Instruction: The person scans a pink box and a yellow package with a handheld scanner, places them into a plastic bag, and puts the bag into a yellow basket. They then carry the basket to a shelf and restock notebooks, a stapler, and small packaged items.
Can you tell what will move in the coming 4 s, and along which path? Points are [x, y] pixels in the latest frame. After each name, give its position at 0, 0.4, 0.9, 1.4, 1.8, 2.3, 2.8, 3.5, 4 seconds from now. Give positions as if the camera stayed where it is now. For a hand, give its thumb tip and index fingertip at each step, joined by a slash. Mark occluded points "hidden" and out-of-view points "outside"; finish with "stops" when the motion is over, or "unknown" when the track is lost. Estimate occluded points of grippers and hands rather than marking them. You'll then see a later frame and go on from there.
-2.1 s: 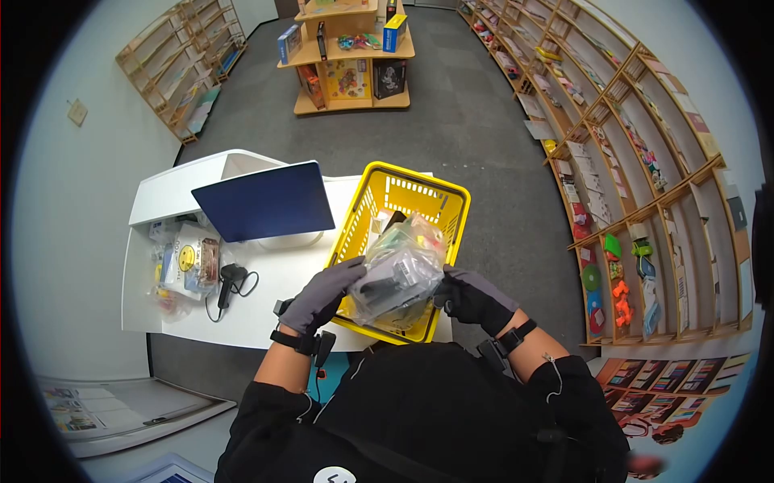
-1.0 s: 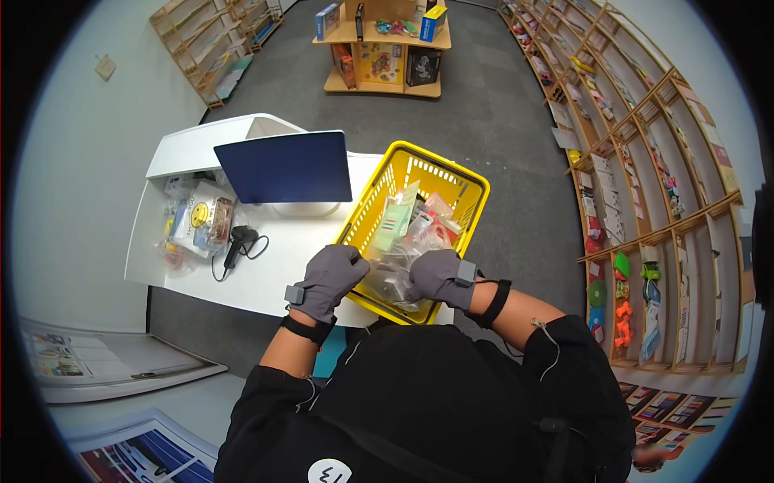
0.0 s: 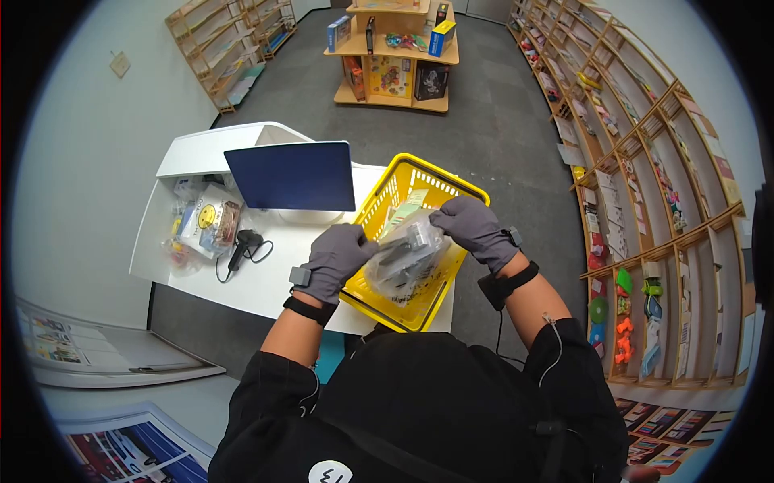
clear smiley plastic bag: [405, 254] [419, 253] [418, 219] [412, 222] [397, 218] [212, 257] [207, 186] [230, 190] [222, 198]
stapler in blister pack: [405, 251] [419, 246] [421, 187] [398, 247] stops
pink box: hidden hidden [409, 276] [384, 289] stops
left hand: [377, 245]/[360, 246] [392, 281]/[376, 279] [361, 196]/[354, 214] [359, 210]/[349, 228] [395, 250]/[370, 188] [221, 274]/[217, 269] [224, 189]/[222, 185] [228, 192]/[231, 188] [153, 227]/[149, 238]
right hand: [434, 216]/[446, 222] [451, 209]/[458, 216] [490, 162]/[477, 164] [469, 168]/[471, 182] [410, 214]/[403, 222] [441, 205]/[427, 212] [512, 256]/[503, 254] [516, 288]/[509, 289] [479, 252]/[478, 251]

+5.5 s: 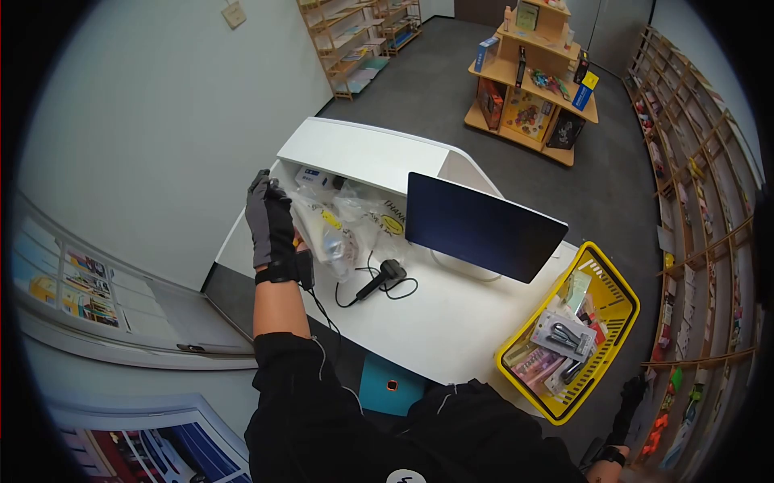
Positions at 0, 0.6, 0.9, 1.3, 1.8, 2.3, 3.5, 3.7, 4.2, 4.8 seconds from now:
thank-you smiley plastic bag: [327, 232] [435, 362] [622, 432] [584, 385] [583, 361] [571, 342] [593, 344] [591, 344] [589, 343] [629, 350]
white spiral notebook: hidden [367, 297] [597, 403] [655, 393] [639, 370] [616, 354] [638, 377] stops
blue notebook: hidden [404, 256] [614, 362] [635, 340] [629, 334] [621, 317] [635, 318] stops
brown and white hang-tab box: hidden [467, 417] [634, 459] [580, 434] [573, 396] [556, 374] [580, 370] [585, 370] [595, 360] hidden
left hand: [263, 180]/[267, 171] [207, 208]/[233, 167] [611, 367]/[618, 316] [681, 321]/[676, 301] [611, 314]/[610, 308] [550, 378]/[555, 349] [592, 365]/[589, 362] [603, 349]/[595, 347] [570, 382]/[560, 369] [605, 344]/[592, 349]
right hand: [644, 384]/[642, 373] [646, 348]/[633, 340] [587, 377]/[571, 354] [616, 350]/[596, 342] [625, 351]/[610, 343] [623, 331]/[608, 326] [623, 372]/[637, 351] [593, 379]/[599, 375] [629, 359]/[630, 362] [694, 342]/[691, 344]

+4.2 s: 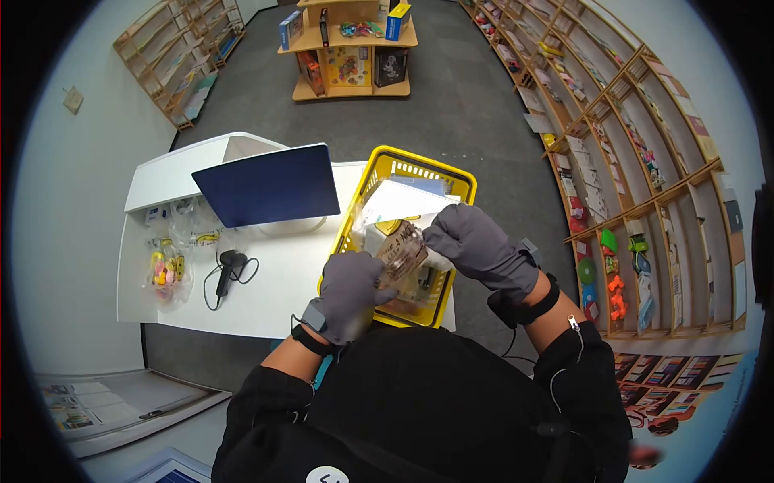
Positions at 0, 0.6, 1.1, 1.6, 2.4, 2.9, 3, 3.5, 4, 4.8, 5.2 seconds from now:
thank-you smiley plastic bag: [399, 239] [414, 226] [404, 244] [320, 201] [351, 188] [347, 186] [349, 183] [379, 224] [345, 221] [359, 238] [371, 262]
blue correction tape pack: hidden hidden hidden hidden hidden hidden hidden [424, 263] [403, 247] [396, 278] [414, 295]
brown and white hang-tab box: [402, 254] hidden hidden [371, 291] stops
left hand: [392, 287]/[373, 278] [331, 228]/[315, 240] [360, 225]/[346, 188] [306, 228]/[312, 216] [338, 211]/[329, 212] [327, 201]/[327, 204] [339, 207]/[336, 199] [389, 241]/[383, 216] [362, 235]/[352, 219] [375, 276]/[370, 231] [393, 318]/[391, 259]
right hand: [429, 235]/[441, 238] [472, 170]/[477, 175] [407, 174]/[419, 173] [396, 204]/[387, 173] [430, 198]/[433, 193] [430, 212]/[426, 205] [419, 208]/[414, 202] [422, 193]/[406, 195] [431, 248]/[428, 239] [419, 272]/[422, 268] [416, 244]/[414, 255]

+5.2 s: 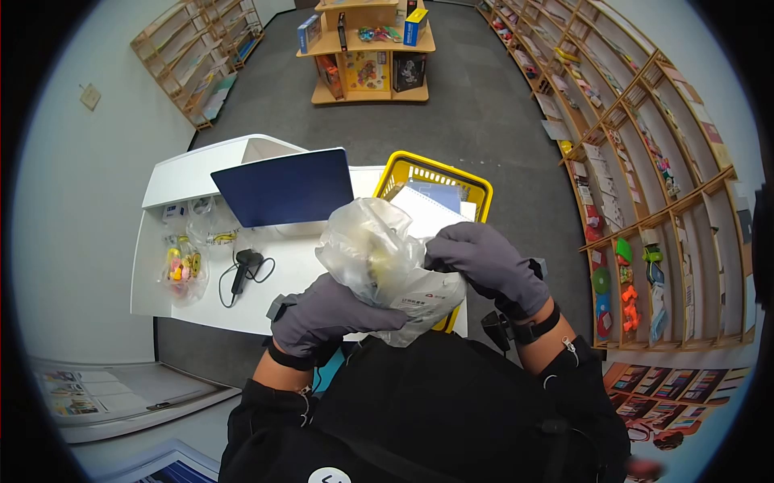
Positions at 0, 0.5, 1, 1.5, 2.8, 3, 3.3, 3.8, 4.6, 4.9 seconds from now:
thank-you smiley plastic bag: [385, 266] [362, 247] [315, 245] [302, 241] [203, 260] [152, 282] [183, 218] [215, 217] [205, 213] [205, 213]
blue correction tape pack: [426, 299] [414, 293] [427, 238] [384, 234] [420, 220] [422, 227] [424, 236] [432, 244] [397, 266] [386, 278]
left hand: [404, 321]/[404, 264] [390, 284]/[384, 256] [333, 279]/[323, 253] [315, 280]/[317, 257] [213, 272]/[218, 267] [164, 280]/[172, 287] [189, 220]/[183, 218] [239, 210]/[236, 206] [289, 253]/[292, 247] [358, 290]/[349, 284]
right hand: [429, 250]/[428, 260] [447, 306]/[445, 295] [470, 220]/[461, 219] [370, 252]/[369, 222] [447, 227]/[442, 218] [444, 236]/[439, 226] [445, 249]/[448, 238] [459, 264]/[462, 252] [425, 299]/[414, 288] [497, 225]/[497, 212]

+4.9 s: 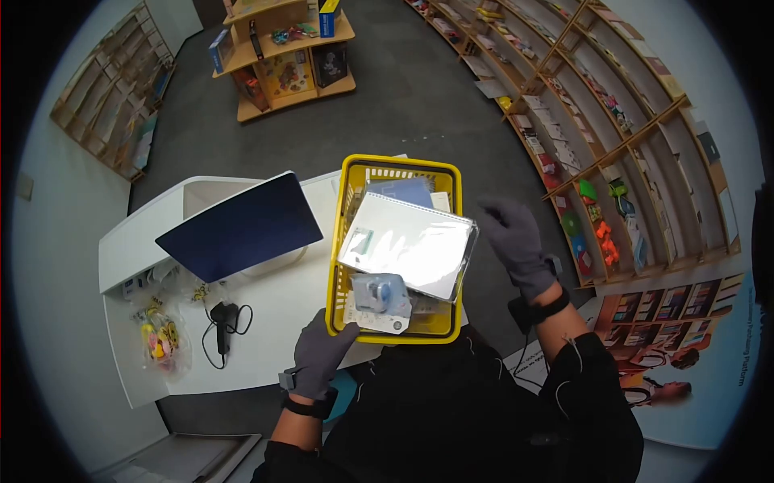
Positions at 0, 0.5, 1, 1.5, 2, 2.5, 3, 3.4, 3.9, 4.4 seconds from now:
yellow shopping basket: [397, 249] [382, 256] [384, 253] [400, 251] [396, 248] [475, 188] [501, 106] [449, 39] [436, 13] outside
left hand: [356, 323]/[343, 317] [398, 323]/[388, 333] [384, 327]/[355, 345] [409, 252]/[404, 251] [412, 219]/[422, 216] [478, 162]/[479, 167] [486, 68]/[496, 73] [454, 18]/[458, 22] outside outside
right hand: [486, 217]/[482, 202] [428, 175]/[423, 163] [427, 167]/[419, 162] [458, 269]/[446, 262] [522, 201]/[510, 199] [575, 254]/[572, 256] [555, 154]/[550, 160] [552, 130]/[550, 135] [511, 79]/[512, 82] outside

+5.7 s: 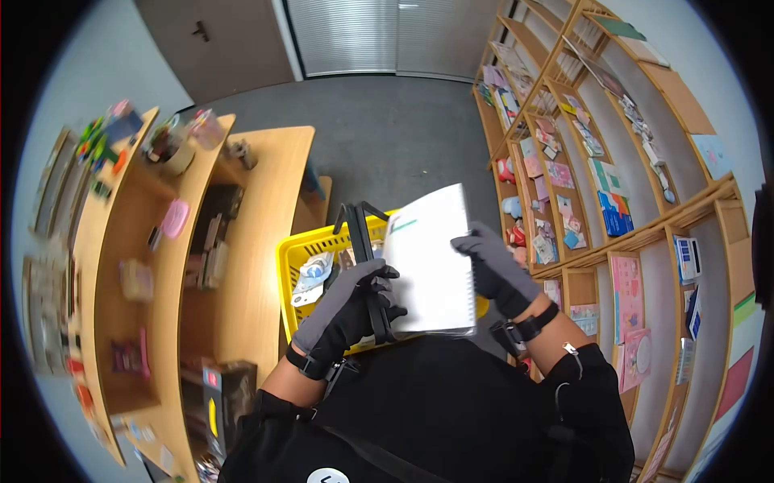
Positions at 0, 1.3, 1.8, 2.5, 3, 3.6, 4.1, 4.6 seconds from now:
yellow shopping basket: [375, 283] [398, 17] [415, 2] outside outside outside stops
white spiral notebook: [429, 262] [500, 3] outside [528, 1] stops
blue notebook: hidden hidden hidden hidden [462, 10] [478, 0] outside outside
left hand: [378, 261]/[391, 275] [390, 11]/[390, 14] outside outside outside stops
right hand: [453, 243]/[447, 233] [515, 2]/[512, 4] outside outside [447, 9]/[455, 5] [474, 1]/[478, 4] outside outside

